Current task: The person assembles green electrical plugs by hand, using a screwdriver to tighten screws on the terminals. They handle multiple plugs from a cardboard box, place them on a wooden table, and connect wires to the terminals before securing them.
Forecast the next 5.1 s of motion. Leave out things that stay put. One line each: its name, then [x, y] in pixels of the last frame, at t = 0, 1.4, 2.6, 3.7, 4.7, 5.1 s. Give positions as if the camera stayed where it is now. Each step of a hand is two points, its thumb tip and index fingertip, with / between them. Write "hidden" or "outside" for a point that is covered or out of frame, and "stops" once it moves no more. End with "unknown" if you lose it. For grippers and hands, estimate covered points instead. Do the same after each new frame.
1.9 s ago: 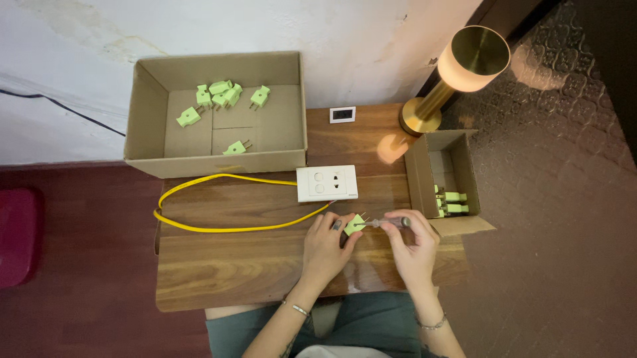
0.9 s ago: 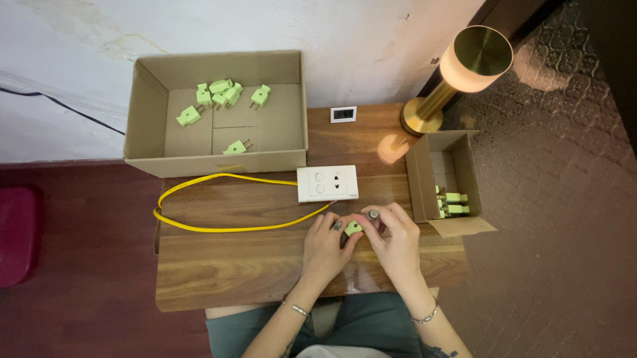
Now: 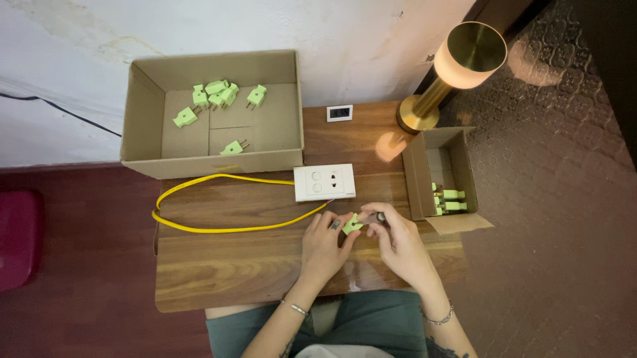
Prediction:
right hand: [374, 223]/[362, 209] [358, 220]/[357, 213] [372, 220]/[360, 213] [375, 218]/[365, 204] [380, 215]/[363, 203] [360, 223]/[365, 213]

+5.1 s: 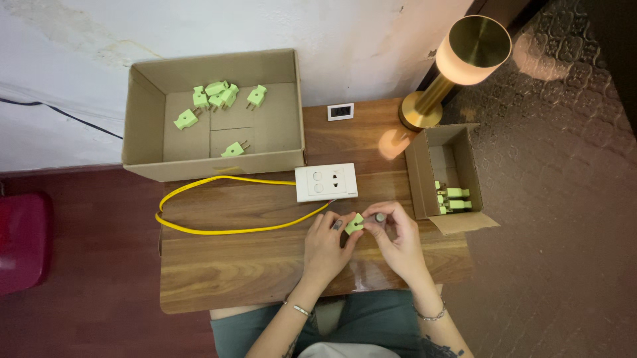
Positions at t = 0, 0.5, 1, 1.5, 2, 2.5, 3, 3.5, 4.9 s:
right hand: [362, 223]/[367, 213] [367, 218]/[373, 209] [363, 219]/[362, 212] [365, 228]/[365, 202] [363, 226]/[365, 216] [357, 235]/[365, 209] [370, 222]/[365, 206] [359, 233]/[365, 207] [357, 229]/[368, 224]

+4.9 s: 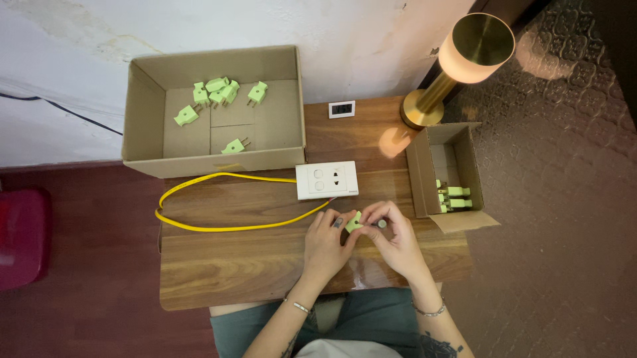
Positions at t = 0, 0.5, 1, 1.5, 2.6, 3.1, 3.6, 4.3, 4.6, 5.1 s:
clear-handled screwdriver: [375, 224] [371, 220] [377, 223] [387, 225] [411, 216] stops
left hand: [361, 232]/[355, 215] [361, 232]/[354, 215] [361, 231]/[355, 215] [362, 232]/[354, 216] [361, 234]/[353, 214] [359, 233]/[351, 220] [352, 244]/[351, 227] [349, 246]/[348, 228] stops
right hand: [358, 227]/[369, 222] [365, 224]/[365, 215] [362, 227]/[369, 219] [386, 228]/[384, 218] [384, 235]/[382, 226] [381, 225]/[379, 212] [378, 227]/[377, 213] [360, 247]/[357, 227] stops

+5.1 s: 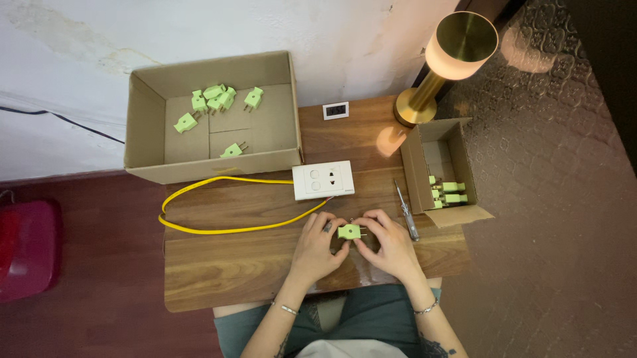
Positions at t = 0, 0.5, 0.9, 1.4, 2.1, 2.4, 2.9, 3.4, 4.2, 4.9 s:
green plug cover: [350, 231] [362, 210] [359, 214] [357, 214] [362, 206] stops
brass plug prong: hidden [361, 236] [361, 235] [361, 235] [361, 233] [361, 233] [360, 233] [361, 233] [361, 233] [364, 222]
right hand: [357, 243]/[354, 225] [368, 222]/[370, 205] [367, 223]/[359, 209] [367, 223]/[358, 209] [371, 223]/[364, 216] [368, 229]/[364, 227] [367, 229]/[363, 227] [372, 223]/[370, 220] [362, 239]/[360, 231] [371, 228]/[369, 225]

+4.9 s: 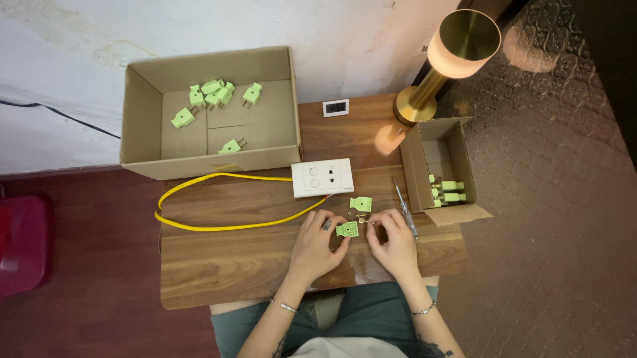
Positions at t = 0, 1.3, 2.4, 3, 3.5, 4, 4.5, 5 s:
brass plug prong: [363, 221] [359, 219] hidden hidden hidden [361, 219] [362, 220] [356, 233]
left hand: [346, 240]/[345, 224] [313, 215]/[315, 203] [329, 234]/[330, 237] stops
right hand: [370, 227]/[368, 224] [354, 241]/[355, 224] [354, 241]/[354, 225] [353, 240]/[354, 225] [353, 241]/[355, 226] [368, 221]/[368, 219] [369, 222]/[367, 221] [361, 233]/[360, 234]

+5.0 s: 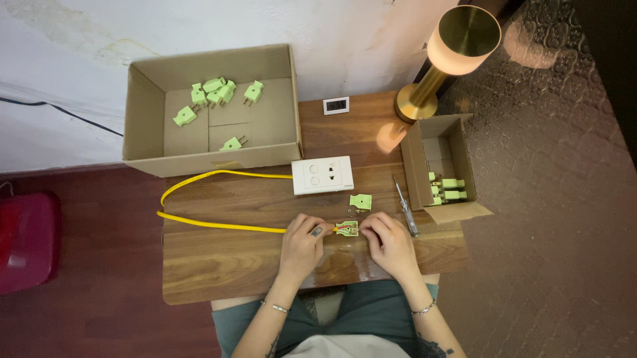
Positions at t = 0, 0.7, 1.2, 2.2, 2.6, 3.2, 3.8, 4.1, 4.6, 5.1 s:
brass plug prong: [360, 211] [360, 211] [360, 211] [360, 215] [357, 226] stops
right hand: [361, 229]/[360, 230] [357, 237]/[356, 232] [356, 236]/[354, 231] [367, 216]/[366, 216] [361, 226]/[361, 225] [368, 228]/[358, 229] [358, 229]/[357, 225] [355, 231]/[357, 229] [355, 230]/[355, 224] [365, 222]/[359, 217]

